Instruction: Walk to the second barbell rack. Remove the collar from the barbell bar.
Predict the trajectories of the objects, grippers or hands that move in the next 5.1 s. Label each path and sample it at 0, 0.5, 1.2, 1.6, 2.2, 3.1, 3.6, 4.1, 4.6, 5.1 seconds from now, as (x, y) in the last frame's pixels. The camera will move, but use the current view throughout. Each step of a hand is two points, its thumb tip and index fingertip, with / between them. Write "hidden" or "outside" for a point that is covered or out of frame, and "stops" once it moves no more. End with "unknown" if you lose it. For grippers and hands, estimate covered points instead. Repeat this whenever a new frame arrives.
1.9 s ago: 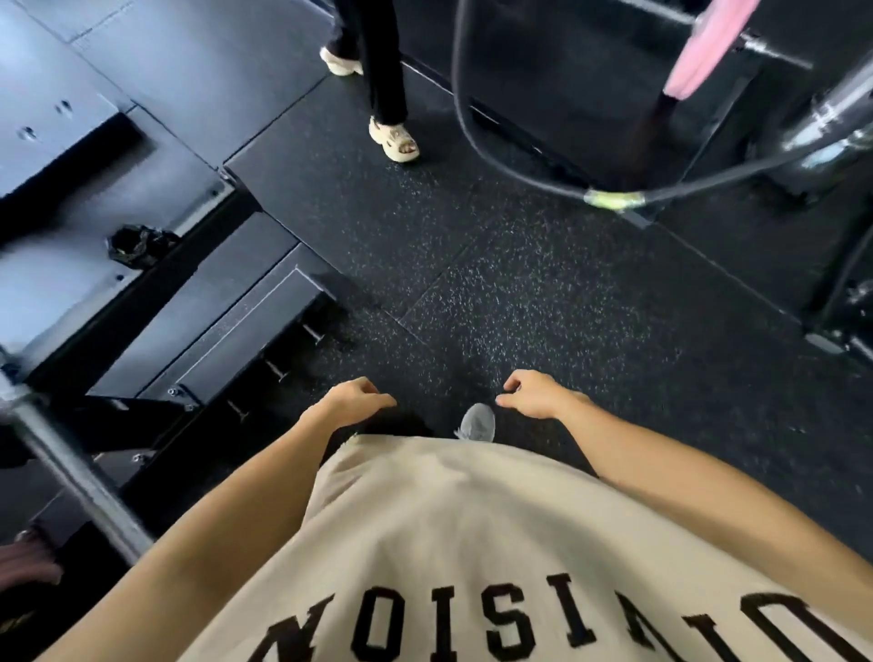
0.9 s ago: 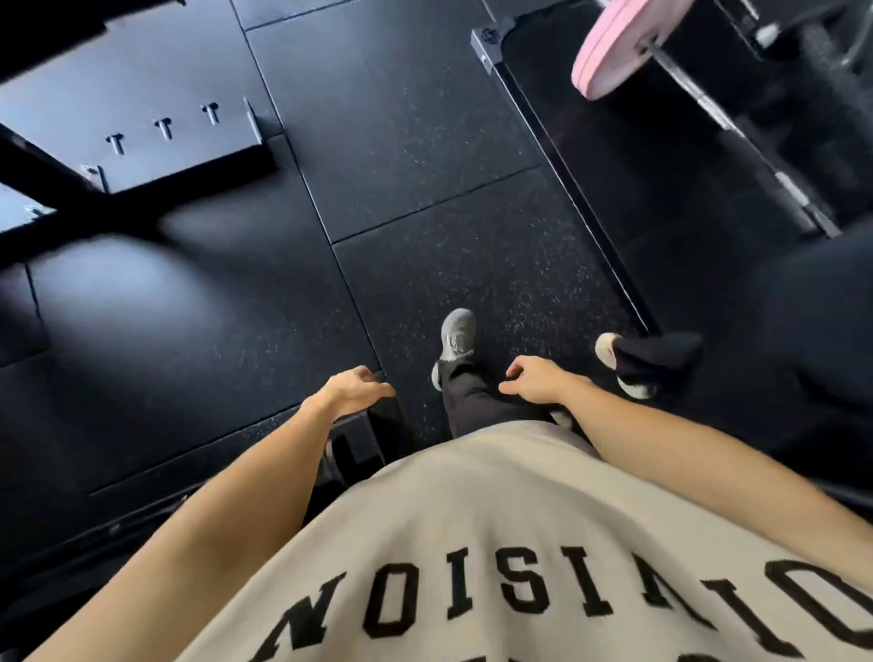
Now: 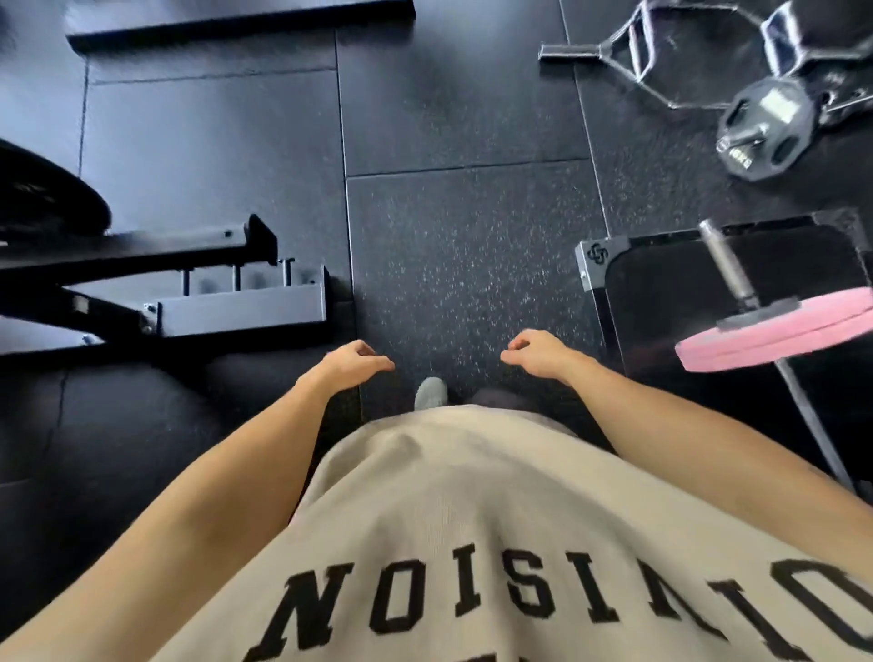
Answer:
left hand: (394, 353)/(378, 352) (385, 128)/(371, 139) outside outside outside outside outside outside outside outside/(7, 148)
right hand: (499, 347)/(507, 343) (485, 124)/(491, 129) outside outside outside outside outside outside outside outside

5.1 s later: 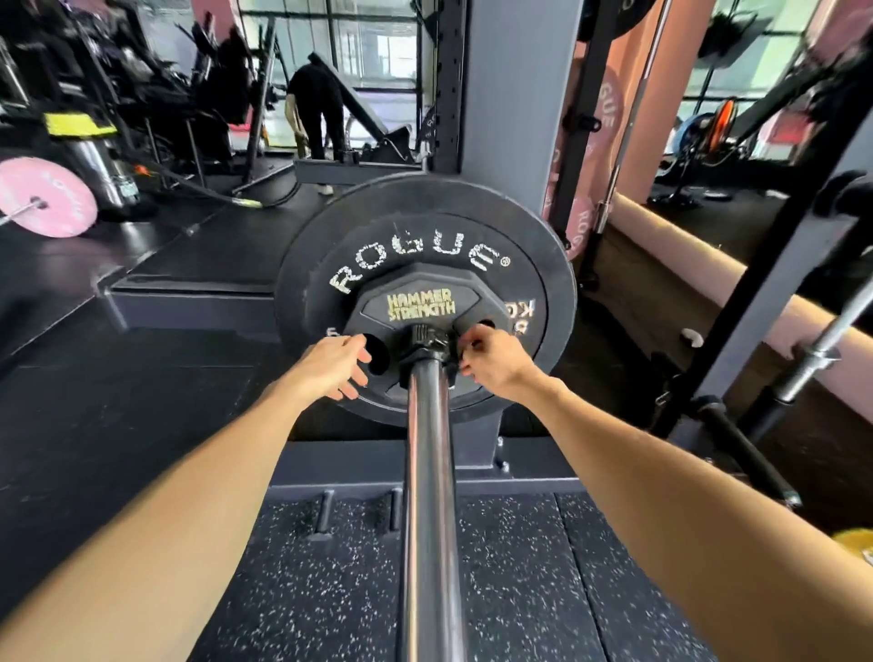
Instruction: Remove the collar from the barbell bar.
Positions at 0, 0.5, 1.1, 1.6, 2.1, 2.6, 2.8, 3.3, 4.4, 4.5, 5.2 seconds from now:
black barbell collar: (428, 345) (431, 350) (436, 350) (432, 354) (433, 357) (436, 360) (437, 382) (439, 478) outside outside (80, 449)
left hand: (360, 338)/(370, 364) (409, 338)/(405, 352) (424, 322)/(391, 335) (433, 326)/(406, 338) (431, 326)/(418, 346) (422, 340)/(404, 356) (423, 359)/(403, 382) (422, 456)/(411, 474) outside outside (64, 491)/(39, 410)
right hand: (474, 354)/(462, 363) (471, 363)/(464, 371) (458, 317)/(465, 354) (441, 322)/(453, 361) (450, 335)/(449, 370) (466, 348)/(466, 381) (471, 370)/(470, 408) (482, 454)/(477, 507) outside outside (160, 415)/(192, 398)

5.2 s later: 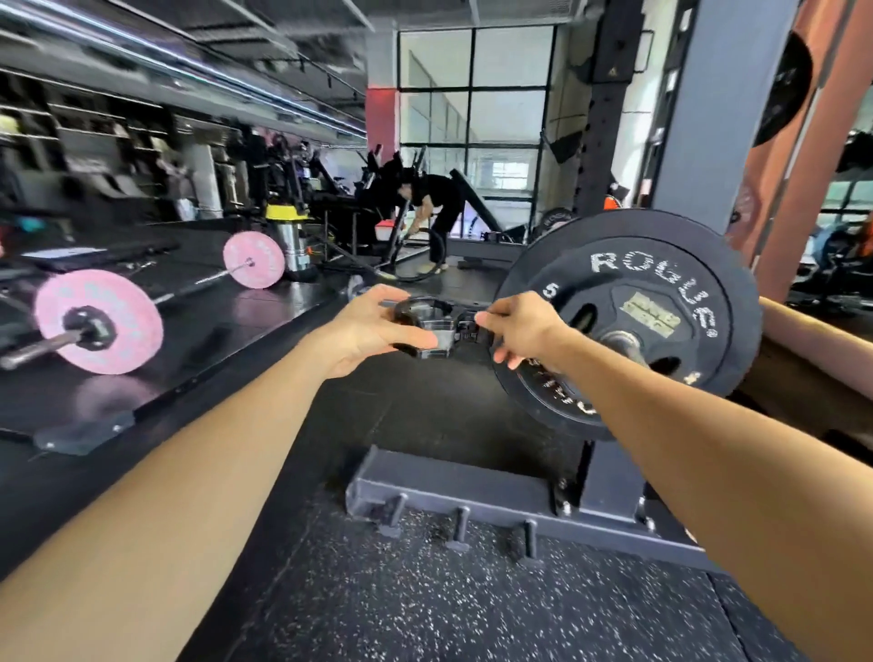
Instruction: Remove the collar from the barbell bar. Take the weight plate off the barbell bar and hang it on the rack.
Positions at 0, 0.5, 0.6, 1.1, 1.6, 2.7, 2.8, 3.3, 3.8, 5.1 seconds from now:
black barbell collar: (431, 328) (416, 282) (417, 282) (423, 288) stops
black Hammer Strength 5 kg plate: (630, 341) (630, 341) (630, 341) (630, 341) (630, 341) (617, 342) (613, 343) (607, 345) (625, 385) (696, 463)
left hand: (435, 341)/(416, 300) (416, 290)/(397, 267) (417, 288)/(399, 267) (425, 292)/(411, 280) (422, 304)/(406, 278) (585, 323)/(572, 292) (582, 319)/(570, 290) (562, 325)/(553, 301) (568, 361)/(562, 349) (577, 413)/(564, 412)
right hand: (477, 316)/(481, 319) (447, 272)/(451, 281) (445, 271)/(450, 280) (450, 281)/(451, 287) (437, 299)/(448, 282) (689, 364)/(715, 352) (682, 362)/(710, 355) (670, 351)/(681, 338) (717, 382)/(711, 368) outside

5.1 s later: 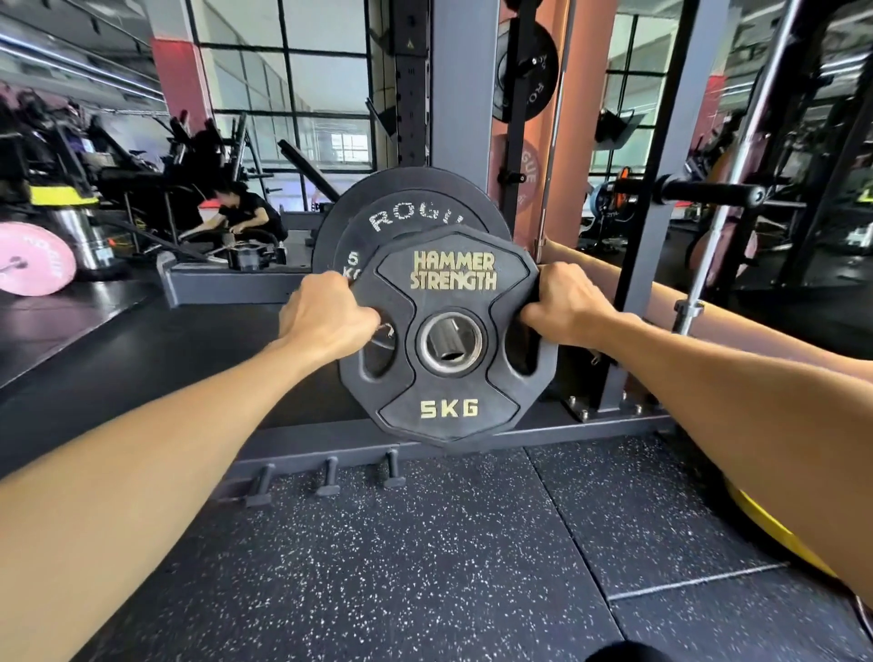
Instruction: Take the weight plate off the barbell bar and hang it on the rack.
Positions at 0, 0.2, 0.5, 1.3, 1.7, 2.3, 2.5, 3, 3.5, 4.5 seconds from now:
black Hammer Strength 5 kg plate: (449, 338) (443, 263) (452, 30) outside outside outside outside outside outside outside
left hand: (355, 316)/(345, 317) (348, 244)/(337, 238) (348, 33)/(331, 5) outside outside outside outside outside outside outside
right hand: (529, 306)/(542, 307) (527, 238)/(543, 244) (536, 39)/(553, 41) outside outside outside outside outside outside outside

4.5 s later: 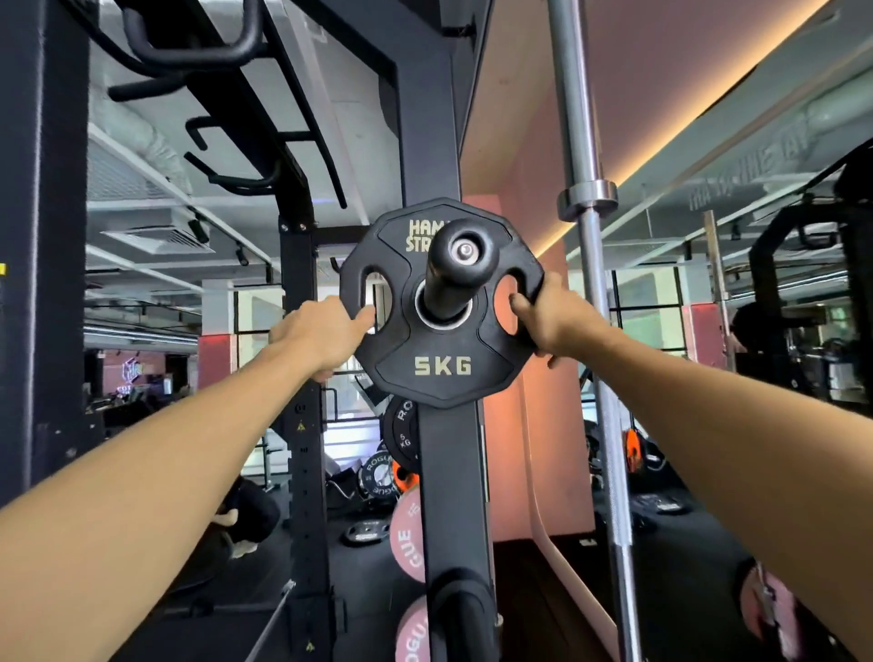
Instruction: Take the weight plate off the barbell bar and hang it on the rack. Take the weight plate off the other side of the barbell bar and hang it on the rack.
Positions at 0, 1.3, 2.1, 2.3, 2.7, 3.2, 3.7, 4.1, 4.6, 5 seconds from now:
right hand: (513, 293)/(538, 299) outside outside outside outside outside outside outside unknown

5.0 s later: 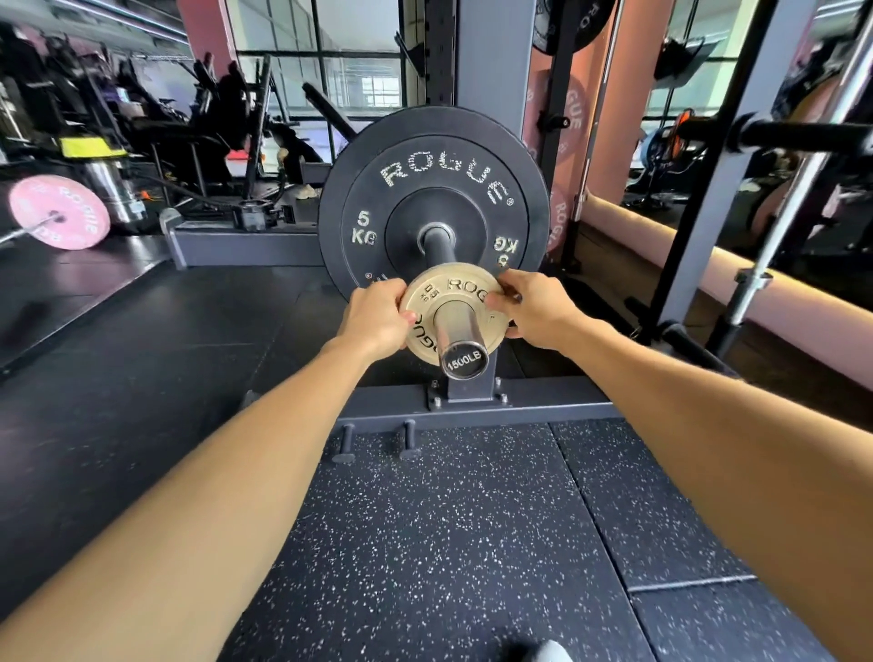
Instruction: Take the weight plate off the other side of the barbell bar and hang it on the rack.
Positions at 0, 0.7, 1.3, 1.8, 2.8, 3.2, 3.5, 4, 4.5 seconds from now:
small cream Rogue plate: (454, 315) (465, 359) (443, 197) outside outside outside outside outside outside
left hand: (410, 312)/(412, 306) (412, 354)/(417, 352) (386, 171)/(390, 168) outside outside outside outside outside outside
right hand: (487, 295)/(491, 302) (506, 340)/(510, 341) (489, 164)/(490, 171) outside outside outside outside unknown

